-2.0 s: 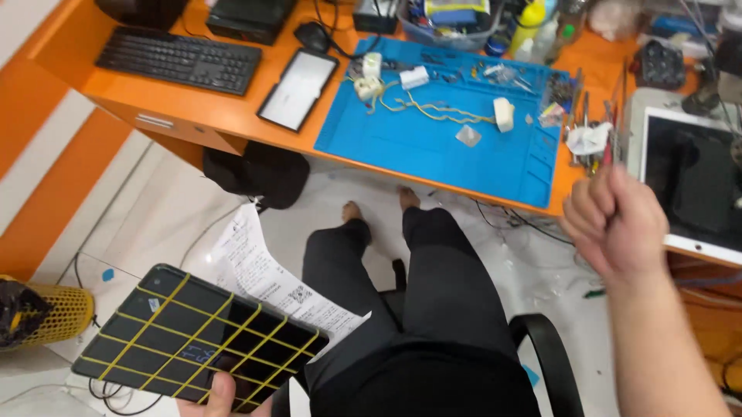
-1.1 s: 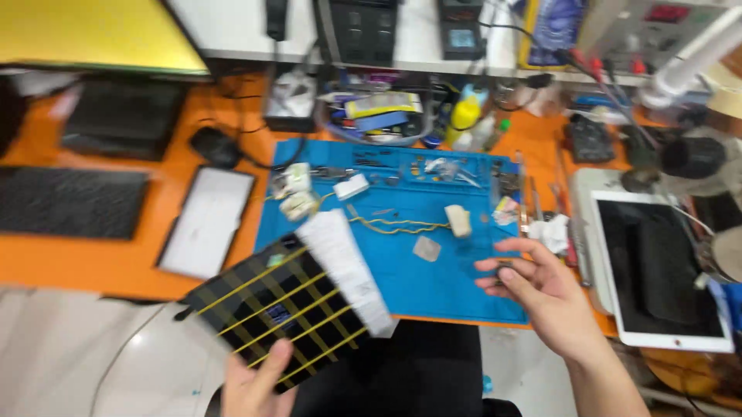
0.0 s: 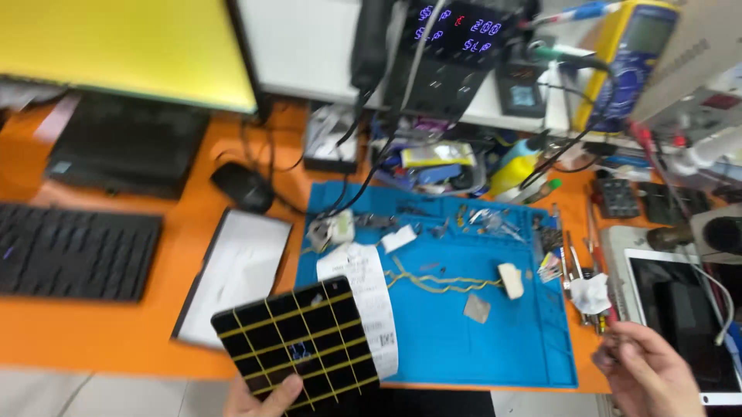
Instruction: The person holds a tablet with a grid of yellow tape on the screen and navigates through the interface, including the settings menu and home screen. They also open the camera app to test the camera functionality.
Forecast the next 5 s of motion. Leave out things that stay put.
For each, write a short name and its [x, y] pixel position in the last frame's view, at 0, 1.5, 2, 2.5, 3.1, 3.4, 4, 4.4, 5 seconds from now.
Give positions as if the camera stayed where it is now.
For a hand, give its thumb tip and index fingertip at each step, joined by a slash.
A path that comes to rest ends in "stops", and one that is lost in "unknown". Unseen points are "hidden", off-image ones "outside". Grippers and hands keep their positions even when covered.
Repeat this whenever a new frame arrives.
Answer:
black foldable tablet with yellow grid bands: [299, 350] [371, 373] [356, 365] [356, 377] [382, 401] outside outside [385, 398] [376, 375]
white printed paper receipt: [366, 307] [438, 341] [430, 342] [425, 353] [435, 375] [496, 344] [300, 267] [294, 268] [294, 268]
tiny dark phone component: [610, 347] hidden [305, 39] hidden hidden hidden hidden hidden hidden
left hand: [310, 352]/[298, 317] [340, 402]/[357, 355] [345, 391]/[355, 352] [340, 397]/[343, 356] outside/[371, 394] outside/[390, 409] outside outside/[361, 398] [312, 371]/[348, 351]
right hand: [620, 351]/[610, 330] outside unknown

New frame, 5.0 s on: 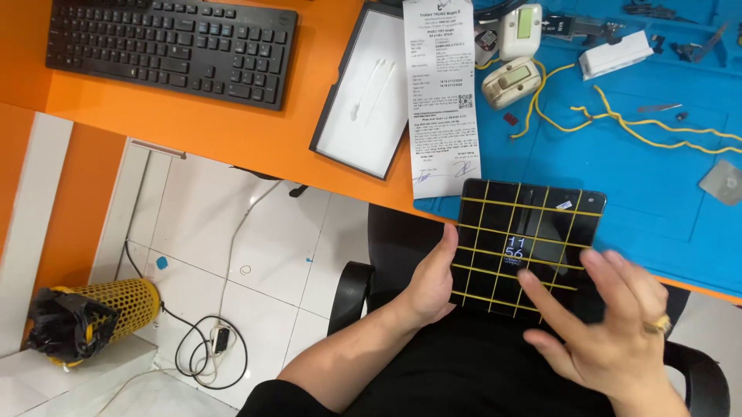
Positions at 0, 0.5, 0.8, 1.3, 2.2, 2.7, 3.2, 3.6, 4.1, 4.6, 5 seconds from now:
left hand: [446, 225]/[489, 216] [451, 224]/[486, 217] [453, 224]/[483, 214] [454, 226]/[463, 228] [452, 224]/[475, 217] [456, 222]/[487, 221] [456, 226]/[488, 230] [457, 229]/[472, 235] [460, 225]/[485, 230] [454, 225]/[475, 222] [452, 226]/[483, 217]
right hand: [530, 337]/[535, 279] [535, 310]/[549, 251] [528, 318]/[538, 262] [598, 303]/[614, 238] [553, 325]/[560, 259] [501, 334]/[506, 273] [513, 322]/[525, 269] [529, 313]/[543, 263] [490, 337]/[495, 284] [563, 352]/[572, 283] [575, 312]/[605, 256]

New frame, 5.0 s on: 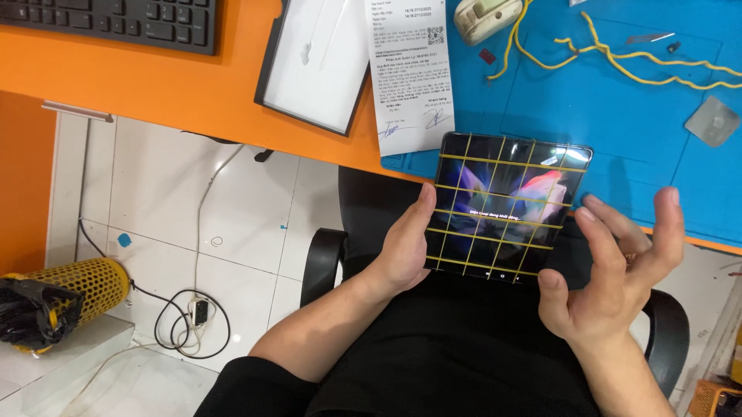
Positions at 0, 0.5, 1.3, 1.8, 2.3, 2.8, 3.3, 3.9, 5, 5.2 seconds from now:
black foldable tablet with yellow grid bands: [506, 208] [506, 208] [501, 214] [503, 205] [506, 195] [468, 222] [476, 219] [507, 227] [522, 214] [517, 217]
small grey square packet: [712, 120] [712, 120] [712, 120] [712, 120] [712, 120] [712, 120] [712, 120] [729, 126] [734, 116] [696, 27]
right hand: [554, 273]/[585, 212] [548, 264]/[571, 209] [577, 251]/[568, 247] unknown

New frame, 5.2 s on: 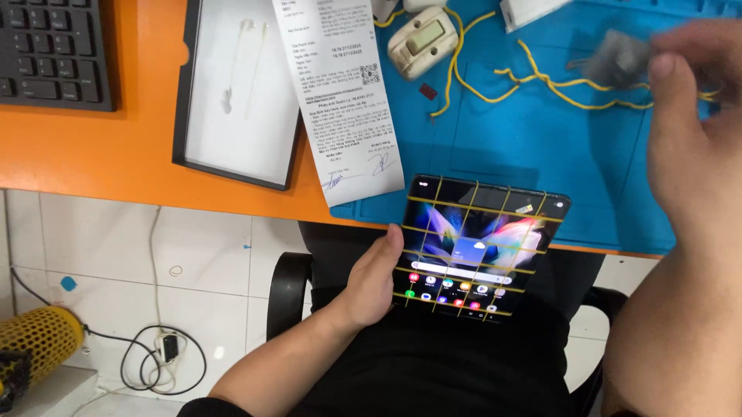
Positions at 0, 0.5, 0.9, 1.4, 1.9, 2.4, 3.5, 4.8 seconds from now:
small grey square packet: [618, 60] [599, 57] stops
left hand: [393, 226]/[438, 235] [398, 224]/[443, 230] [395, 222]/[438, 214] [401, 228]/[451, 230] [401, 226]/[436, 226] [403, 228]/[427, 225] [404, 230]/[456, 228] [404, 230]/[447, 218]
right hand: [666, 62]/[657, 51] [521, 291]/[518, 229] [544, 280]/[555, 237] [506, 271]/[541, 203] [553, 273]/[556, 236] [510, 269]/[529, 223] [571, 287]/[587, 226] [446, 351]/[444, 298]

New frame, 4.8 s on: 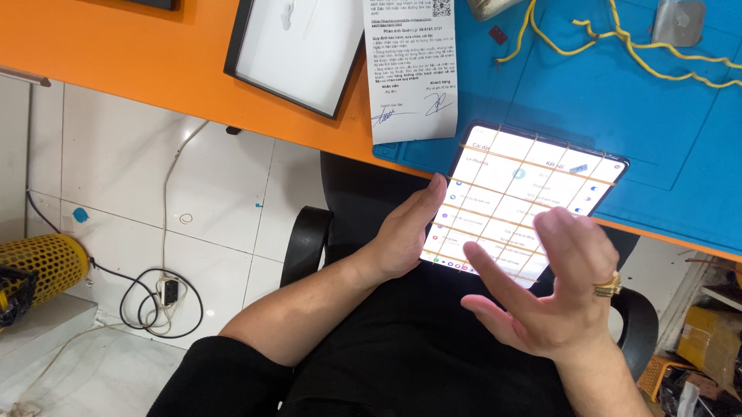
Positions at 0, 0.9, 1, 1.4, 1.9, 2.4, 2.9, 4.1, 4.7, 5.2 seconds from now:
right hand: [465, 301]/[471, 250] [572, 277]/[591, 233] [566, 272]/[586, 229] [531, 265]/[550, 222] [553, 266]/[588, 216] [553, 263]/[590, 216] [528, 272]/[559, 197] [520, 326]/[520, 275] [522, 332]/[519, 284] [530, 320]/[535, 264]

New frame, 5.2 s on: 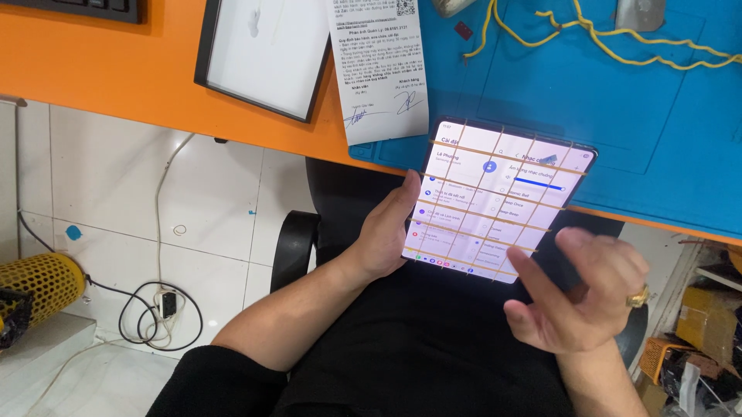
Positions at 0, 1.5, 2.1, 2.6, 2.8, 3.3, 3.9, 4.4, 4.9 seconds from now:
right hand: [509, 309]/[512, 253] [517, 279]/[540, 206] [516, 278]/[548, 212] [521, 280]/[542, 217] [520, 278]/[542, 217] [512, 265]/[535, 203] [518, 258]/[545, 211] [499, 264]/[512, 223] [431, 296]/[432, 251]

